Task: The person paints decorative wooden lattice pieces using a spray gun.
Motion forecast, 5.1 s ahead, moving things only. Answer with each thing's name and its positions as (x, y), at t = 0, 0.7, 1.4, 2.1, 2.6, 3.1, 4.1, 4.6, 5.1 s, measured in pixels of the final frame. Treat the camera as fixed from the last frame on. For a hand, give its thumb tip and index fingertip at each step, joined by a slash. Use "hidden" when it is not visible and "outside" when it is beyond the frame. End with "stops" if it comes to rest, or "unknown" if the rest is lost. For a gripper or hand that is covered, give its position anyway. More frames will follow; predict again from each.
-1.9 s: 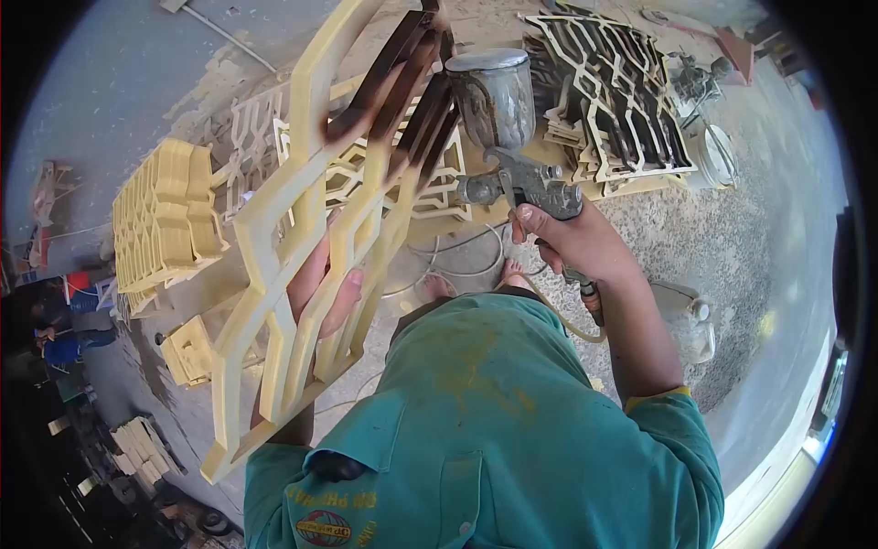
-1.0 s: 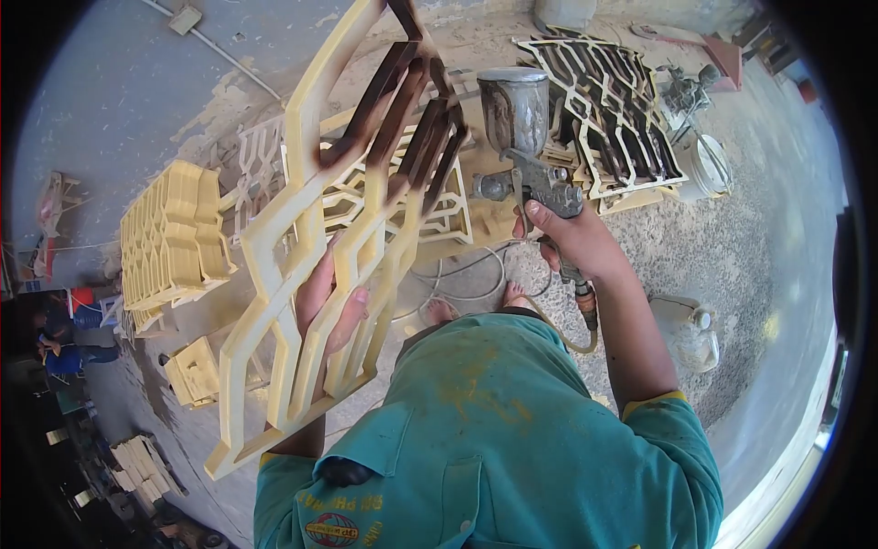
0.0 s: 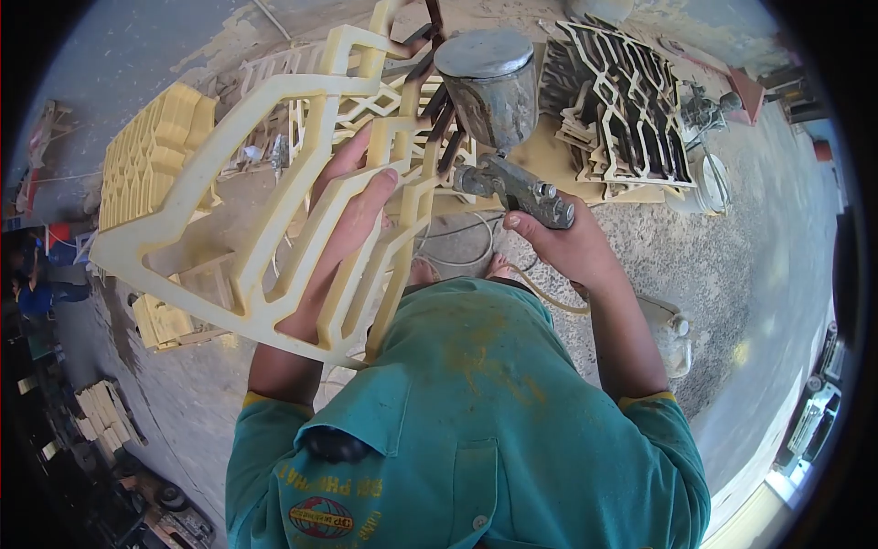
partly painted wooden lattice panel: (364, 165) (362, 182) (372, 173) (234, 223) (379, 192) (451, 175) (448, 164) (415, 143) (417, 161)
metal spray gun with paint cup: (505, 167) (488, 174) (501, 147) (588, 152) (587, 182) (560, 196) (581, 171) (595, 145) (555, 146)
left hand: (393, 172)/(378, 124) (395, 183)/(387, 136) (402, 172)/(394, 124) (247, 224)/(235, 195) (400, 199)/(386, 157) (471, 192)/(459, 140) (460, 179)/(445, 131) (389, 140)/(402, 131) (403, 146)/(416, 146)
right hand: (507, 219)/(516, 212) (496, 221)/(504, 209) (505, 192)/(520, 181) (589, 180)/(572, 178) (583, 219)/(575, 216) (567, 233)/(575, 225) (579, 207)/(581, 203) (579, 177)/(568, 186) (545, 173)/(542, 190)

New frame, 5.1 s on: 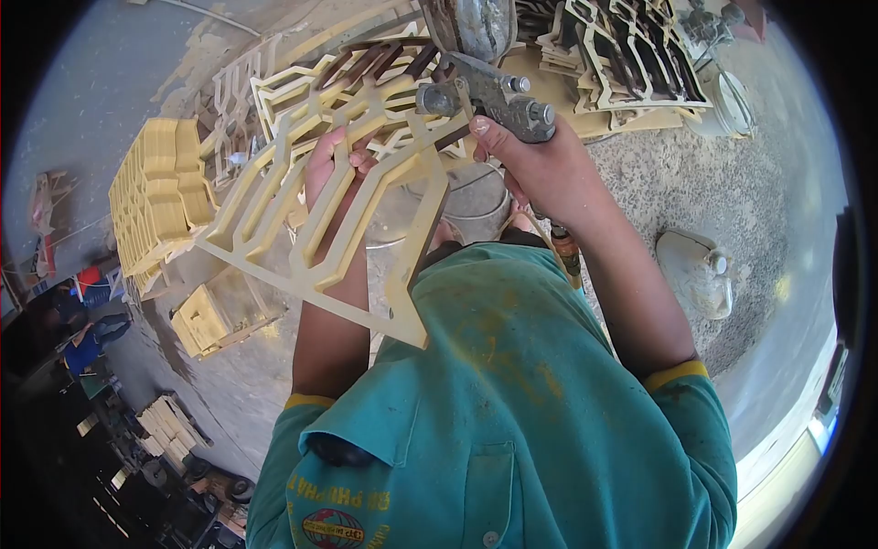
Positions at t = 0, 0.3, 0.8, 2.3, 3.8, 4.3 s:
partly painted wooden lattice panel: (357, 137) (359, 137) (363, 129) (350, 122) (377, 129) (378, 127)
metal spray gun with paint cup: (483, 82) (484, 77) (493, 67) (525, 66) (531, 48) (516, 61)
left hand: (335, 128)/(353, 122) (339, 127)/(355, 121) (343, 120)/(361, 115) (321, 124)/(345, 106) (393, 152)/(388, 116) (391, 152)/(387, 115)
right hand: (473, 120)/(484, 140) (475, 118)/(488, 125) (485, 108)/(500, 110) (521, 110)/(532, 112) (528, 100)/(543, 89) (523, 116)/(541, 101)

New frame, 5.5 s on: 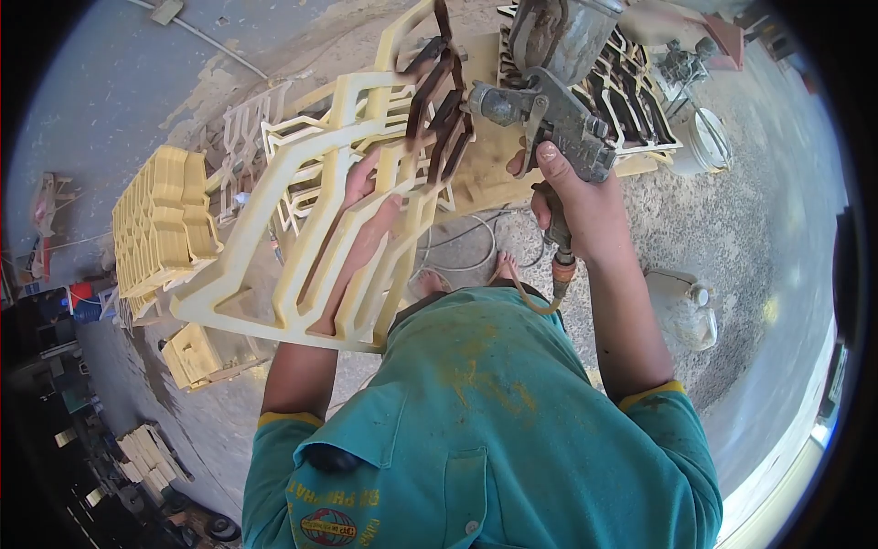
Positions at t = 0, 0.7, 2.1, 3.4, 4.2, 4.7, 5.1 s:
partly painted wooden lattice panel: (377, 172) (399, 145) (399, 138) (397, 126) (407, 127) (420, 129) (419, 126)
metal spray gun with paint cup: (556, 107) (508, 90) (523, 77) (567, 69) (627, 78) (595, 67) (614, 64)
left hand: (396, 198)/(380, 153) (402, 138)/(407, 109) (402, 137)/(406, 106) (386, 128)/(390, 103) (362, 129)/(390, 111) (374, 130)/(399, 110) (375, 133)/(396, 112)
right hand: (539, 141)/(527, 137) (483, 112)/(471, 127) (497, 101)/(487, 115) (543, 80)/(528, 96) (603, 82)/(579, 96) (566, 82)/(555, 107) (586, 73)/(575, 98)

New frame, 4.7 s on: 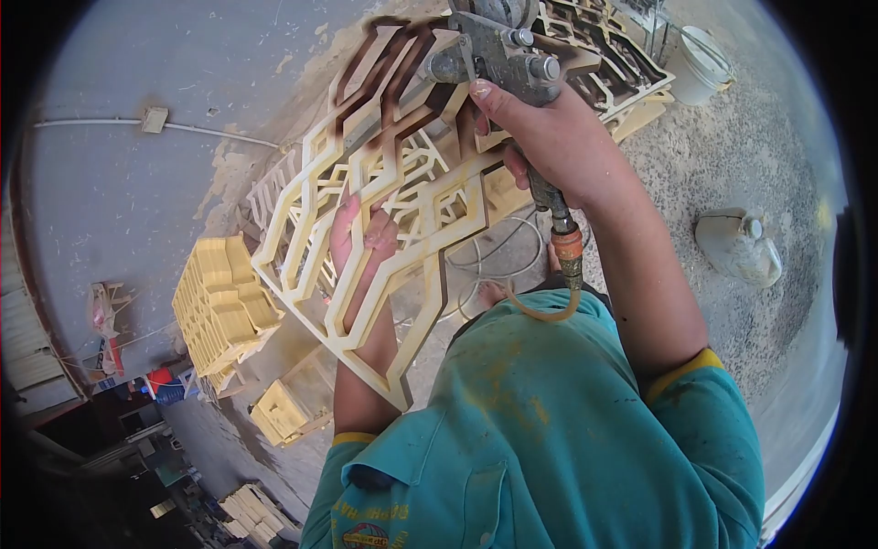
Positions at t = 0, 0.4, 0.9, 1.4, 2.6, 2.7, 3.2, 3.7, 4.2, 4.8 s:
metal spray gun with paint cup: (497, 55) (514, 39) (512, 14) (503, 6) outside outside outside (468, 10) (462, 13) (623, 8)
left hand: (347, 196)/(363, 169) (349, 198)/(362, 171) (352, 202)/(357, 173) (355, 200)/(361, 178) (353, 199)/(363, 179) (354, 198)/(364, 177) (359, 199)/(365, 165) (354, 195)/(366, 174) (357, 198)/(363, 164) (334, 202)/(336, 168)
right hand: (470, 90)/(481, 115) (486, 68)/(498, 95) (499, 35)/(520, 63) (495, 14)/(521, 33) (494, 10)/(500, 21) (481, 5)/(482, 3) (487, 10)/(498, 34) (461, 45)/(498, 66) (458, 54)/(485, 73) (651, 36)/(612, 51)

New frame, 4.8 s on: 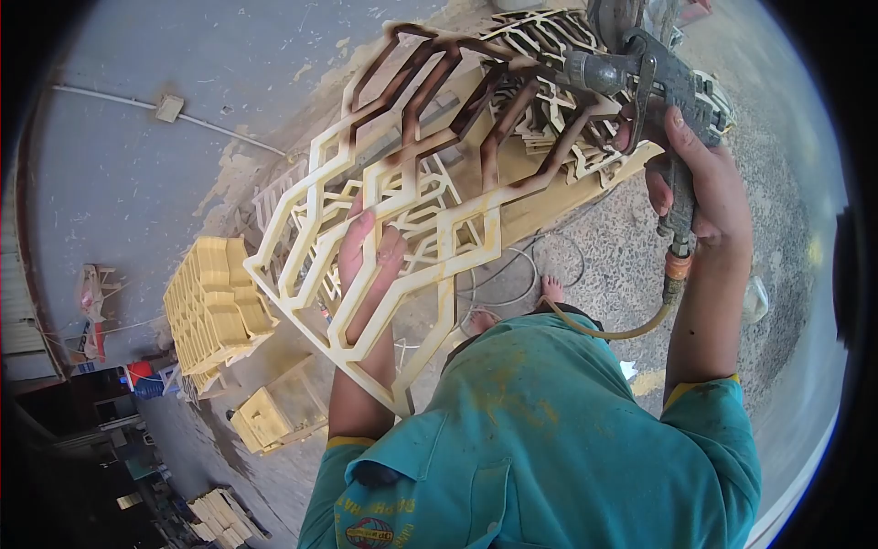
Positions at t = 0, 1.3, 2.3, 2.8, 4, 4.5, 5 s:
partly painted wooden lattice panel: (409, 196) (386, 227) (433, 150) (431, 207) (377, 181) (390, 184) (361, 223)
metal spray gun with paint cup: (652, 75) (581, 180) (431, 225) (421, 369) (311, 262) (323, 266) (327, 294)
left hand: (365, 215)/(369, 182) (382, 224)/(397, 209) (442, 274)/(402, 269) (423, 382)/(427, 384) (330, 311)/(318, 287) (335, 316)/(326, 297) (331, 330)/(321, 311)
right hand: (671, 103)/(637, 110) (613, 199)/(575, 202) (455, 278)/(437, 246) (500, 178)/(505, 184) (387, 134)/(378, 133) (423, 114)/(397, 119) (371, 213)/(355, 183)

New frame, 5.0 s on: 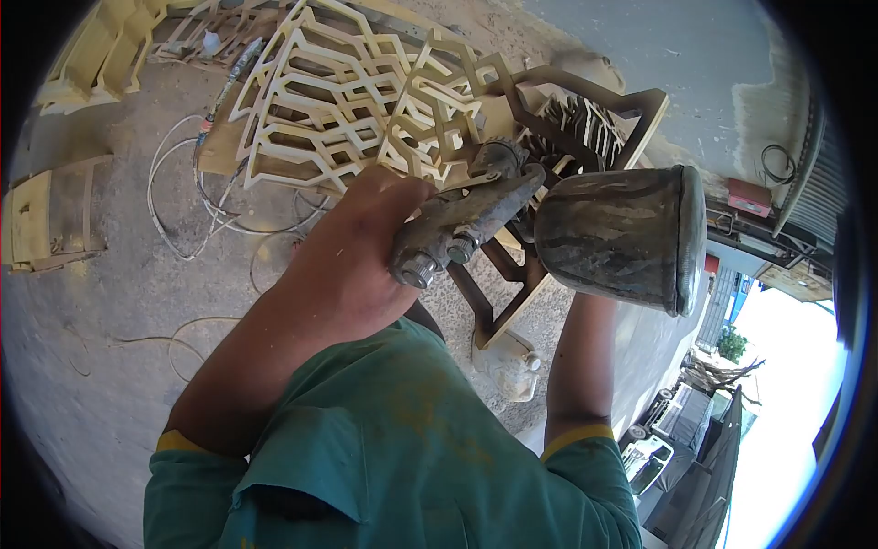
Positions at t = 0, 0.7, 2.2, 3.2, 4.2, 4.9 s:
partly painted wooden lattice panel: (483, 130) (487, 198) (483, 140) (496, 154) (473, 179) (488, 190)
metal spray gun with paint cup: (521, 220) (520, 165) (516, 205) (442, 277) (425, 294) (417, 268)
left hand: (420, 240)/(432, 201) (421, 201)/(444, 158) (425, 235)/(448, 191) (380, 313)/(383, 237) (344, 285)/(379, 233) (333, 262)/(381, 204)
right hand: (617, 218)/(616, 171) (577, 242)/(578, 212) (586, 255)/(617, 212) (610, 201)/(595, 207) (560, 243)/(556, 232) (577, 239)/(563, 236)

